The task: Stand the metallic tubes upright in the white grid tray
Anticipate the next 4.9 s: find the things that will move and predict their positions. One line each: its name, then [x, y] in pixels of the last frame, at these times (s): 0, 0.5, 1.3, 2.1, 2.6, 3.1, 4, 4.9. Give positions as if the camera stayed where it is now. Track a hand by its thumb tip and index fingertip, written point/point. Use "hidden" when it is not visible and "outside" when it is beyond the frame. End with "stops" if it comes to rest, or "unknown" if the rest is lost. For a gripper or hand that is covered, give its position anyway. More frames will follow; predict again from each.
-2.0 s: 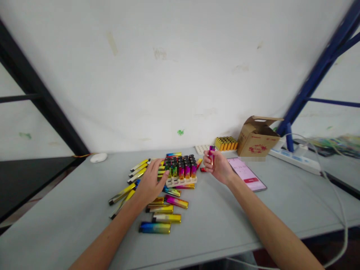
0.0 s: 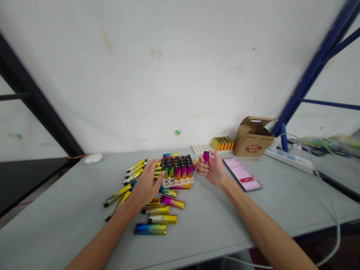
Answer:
magenta-gold metallic lighter: [206, 159] [201, 161] [154, 170] [154, 169] [161, 170] [165, 170] [170, 173] [178, 167]
left hand: [163, 172]/[163, 161] [168, 180]/[172, 174] [166, 172]/[164, 172] [160, 167]/[164, 164] [166, 170]/[166, 167] [169, 175]/[166, 172] [170, 173]/[172, 168] [170, 186]/[165, 166]
right hand: [207, 151]/[205, 161] [202, 160]/[201, 156] [203, 153]/[199, 158] [200, 160]/[199, 159] [200, 160]/[198, 160] [200, 161]/[198, 159] [199, 163]/[198, 160] [200, 166]/[199, 157]

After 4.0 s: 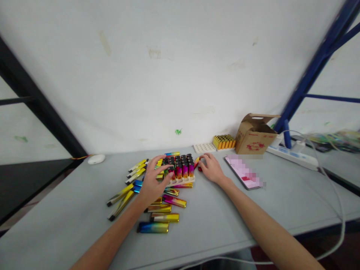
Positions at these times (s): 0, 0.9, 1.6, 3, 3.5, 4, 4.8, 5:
magenta-gold metallic lighter: [174, 201] [174, 201] [174, 201] [174, 201] [173, 200] [173, 190] [160, 172] [158, 172]
white grid tray of lighters: [179, 174] [179, 174] [182, 174] [186, 170] stops
left hand: [171, 172]/[173, 167] [171, 185]/[166, 165] [172, 181]/[169, 165] [164, 183]/[161, 185] [176, 205]/[179, 199] [176, 193]/[175, 190] [164, 167]/[161, 169] [160, 164]/[160, 167]
right hand: [200, 162]/[199, 159] [202, 165]/[201, 156] [200, 162]/[197, 164] [193, 179]/[193, 161] stops

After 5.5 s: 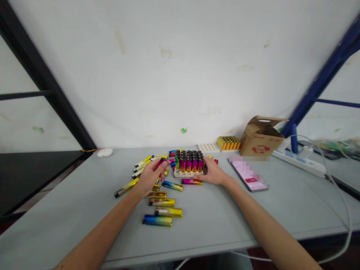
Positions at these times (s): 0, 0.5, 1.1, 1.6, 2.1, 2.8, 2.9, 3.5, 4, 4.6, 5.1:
magenta-gold metallic lighter: [161, 170] [160, 166] [161, 171] [163, 170] [163, 172] [163, 173] [163, 173] [164, 173] [165, 173] [167, 163] [172, 163]
left hand: [168, 162]/[169, 164] [161, 155]/[166, 165] [165, 163]/[162, 175] [164, 159]/[166, 171] [168, 165]/[165, 175] [171, 167]/[165, 173] [171, 168]/[166, 172] [171, 168]/[166, 173] [170, 164]/[169, 173] [172, 164]/[171, 162] [176, 167]/[172, 161]

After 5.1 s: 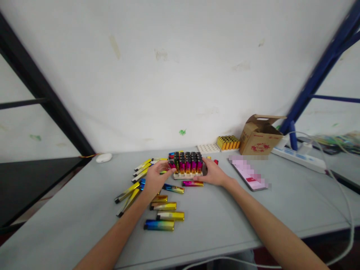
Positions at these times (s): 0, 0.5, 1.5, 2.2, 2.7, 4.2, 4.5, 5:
red-gold metallic lighter: [216, 161] [216, 161] [216, 161] [216, 161] [214, 168] [219, 153] [222, 153] [217, 157]
left hand: [176, 169]/[172, 164] [177, 168]/[174, 165] [175, 172]/[173, 162] [177, 182]/[174, 162] [177, 178]/[174, 162] [170, 171]/[168, 167] stops
right hand: [194, 179]/[196, 159] [194, 179]/[196, 160] [195, 179]/[194, 160] [192, 179]/[191, 159] [213, 161]/[208, 161] [213, 152]/[214, 151] [224, 144]/[223, 158] [217, 148]/[219, 161]

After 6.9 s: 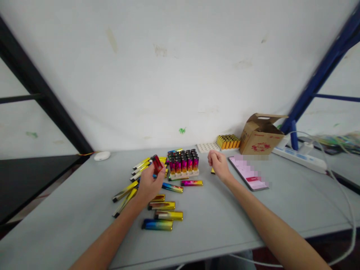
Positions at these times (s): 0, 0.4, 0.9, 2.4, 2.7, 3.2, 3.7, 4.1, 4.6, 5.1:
red-gold metallic lighter: [158, 165] [153, 164] [155, 169] [159, 170] [158, 169] [173, 173] [182, 177] [197, 162] [196, 165] [196, 165]
left hand: [164, 168]/[164, 171] [160, 162]/[160, 163] [158, 158]/[156, 173] [161, 163]/[161, 171] [160, 160]/[161, 169] [173, 169]/[174, 168] [186, 185]/[184, 178] [173, 172]/[170, 166] [174, 176]/[167, 157] [174, 175]/[169, 159]
right hand: [210, 150]/[211, 162] [213, 150]/[210, 159] [210, 155]/[208, 163] [208, 156]/[205, 163] [208, 156]/[205, 163] [197, 164]/[194, 167] [184, 177]/[186, 177] [202, 160]/[200, 159] [199, 165]/[199, 166] [216, 170]/[208, 170]

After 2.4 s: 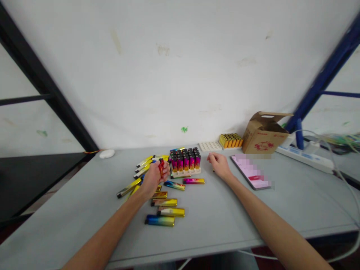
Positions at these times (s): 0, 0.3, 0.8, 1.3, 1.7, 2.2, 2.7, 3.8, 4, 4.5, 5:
red-gold metallic lighter: [161, 168] [161, 167] [176, 171] [184, 175] [199, 160] [198, 164] stops
red-gold metallic lighter: [215, 168] [215, 168] [215, 168] [215, 168] [215, 168] [214, 167] [214, 166] [210, 160] [208, 163] [208, 163] [216, 155]
left hand: [164, 161]/[164, 168] [163, 158]/[164, 167] [175, 166]/[176, 166] [189, 183]/[187, 176] [176, 170]/[172, 164] [176, 174]/[170, 155] [176, 173]/[171, 157] [173, 172]/[170, 158] [174, 175]/[170, 164] [174, 176]/[172, 173] [173, 174]/[172, 172]
right hand: [210, 155]/[207, 162] [210, 154]/[208, 162] [199, 162]/[196, 165] [187, 175]/[188, 175] [204, 158]/[203, 158] [201, 164]/[202, 164] [219, 168]/[210, 168] [208, 160]/[208, 158] [207, 163]/[208, 162] [205, 165]/[204, 164] [212, 155]/[211, 153]

